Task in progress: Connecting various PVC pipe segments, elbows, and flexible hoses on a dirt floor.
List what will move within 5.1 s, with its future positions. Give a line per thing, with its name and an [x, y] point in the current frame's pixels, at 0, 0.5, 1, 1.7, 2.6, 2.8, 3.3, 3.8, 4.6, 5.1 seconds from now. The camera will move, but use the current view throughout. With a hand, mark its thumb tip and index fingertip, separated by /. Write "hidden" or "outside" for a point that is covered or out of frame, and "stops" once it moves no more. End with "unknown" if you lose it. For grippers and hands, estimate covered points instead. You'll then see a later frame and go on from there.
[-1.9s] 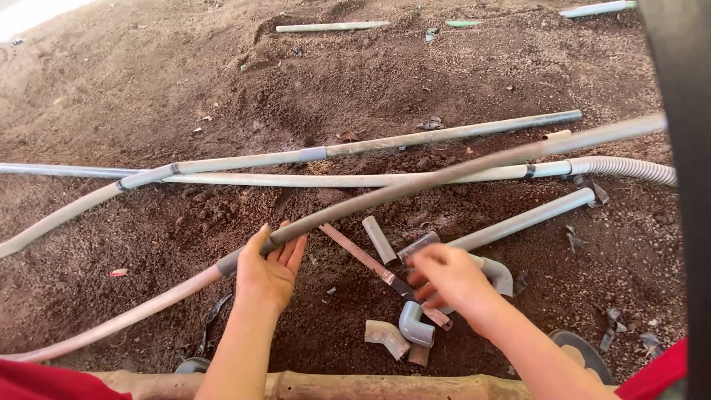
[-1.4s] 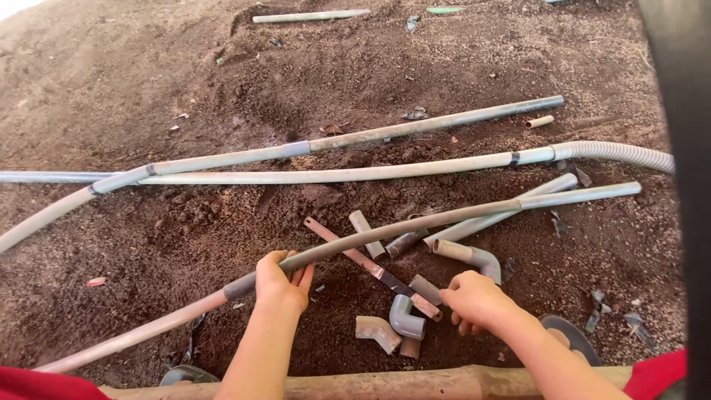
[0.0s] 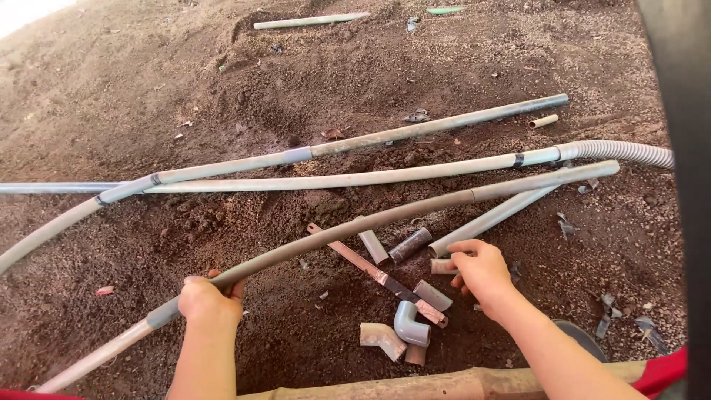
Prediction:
long curved brown-gray pipe: [311, 242] [304, 247] [318, 248] [313, 292] [282, 333] [289, 329] [297, 322] stops
short dark pipe piece: [410, 246] [410, 246] [410, 246] hidden [416, 261] [444, 244] [449, 239] [421, 255] [461, 227] [430, 235]
left hand: [188, 282]/[201, 287] [168, 308]/[173, 312] [184, 302]/[178, 311] [419, 244]/[426, 226] [354, 293]/[369, 280] [379, 285]/[369, 288] [393, 271]/[386, 266] [394, 273]/[391, 267] [394, 268]/[392, 259] [409, 274]/[398, 268]
right hand: [452, 261]/[450, 253] [486, 190]/[474, 195] [489, 186]/[485, 193] [389, 283]/[389, 258] [418, 245]/[427, 250] [451, 222]/[460, 227] [455, 213]/[460, 223] [428, 224]/[439, 244] [487, 200]/[491, 215] [446, 246]/[462, 240]

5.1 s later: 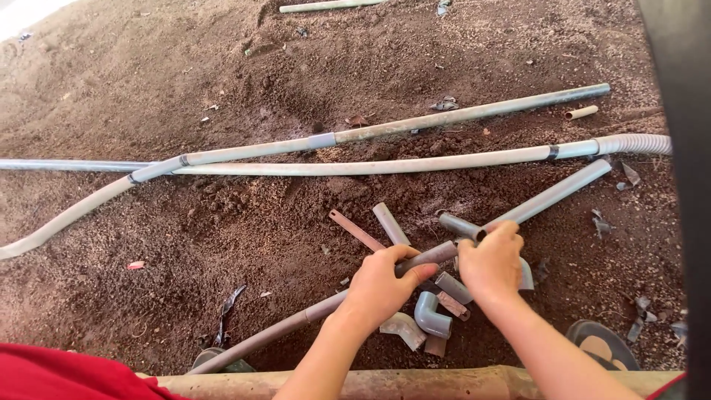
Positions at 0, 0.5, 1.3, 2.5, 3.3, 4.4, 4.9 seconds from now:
long curved brown-gray pipe: [324, 308] [316, 304] [317, 297] [319, 305] [316, 309] [292, 301] [299, 285]
short gray pipe coupling: [452, 287] [444, 284] [461, 240] [457, 226] [485, 311] stops
short light gray pipe piece: [391, 226] [391, 226] [391, 226] [391, 226] [391, 226] [391, 226] [411, 186]
left hand: [435, 265]/[422, 259] [424, 256]/[415, 248] [425, 239]/[411, 241] [439, 246]/[422, 244] [432, 248]/[420, 245] [406, 233]/[396, 231] [399, 221]/[392, 222]
right hand: [471, 240]/[489, 234] [458, 289]/[458, 285] [456, 223]/[469, 233] [447, 225]/[449, 214] [404, 335]/[404, 318] [401, 234]/[422, 234] [414, 194]/[413, 203]

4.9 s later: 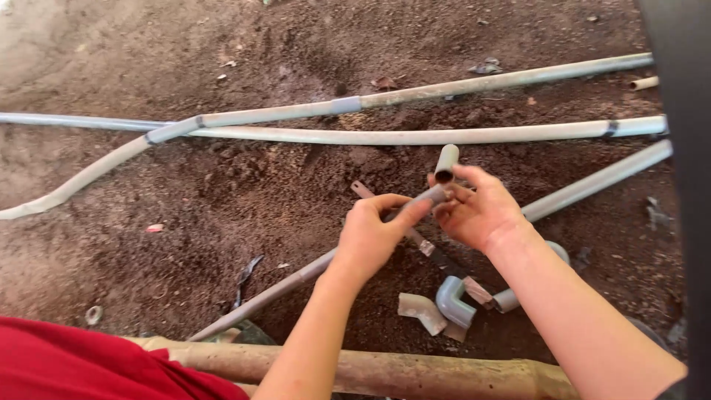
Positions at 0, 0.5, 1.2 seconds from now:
long curved brown-gray pipe: [318, 266] [325, 272] [330, 285]
short light gray pipe piece: [447, 163] [501, 199] [570, 194]
left hand: [430, 203]/[420, 202] [445, 205]/[434, 197] [451, 229]/[449, 205]
right hand: [445, 171]/[442, 180] [455, 196]/[460, 194] [514, 202]/[517, 198]

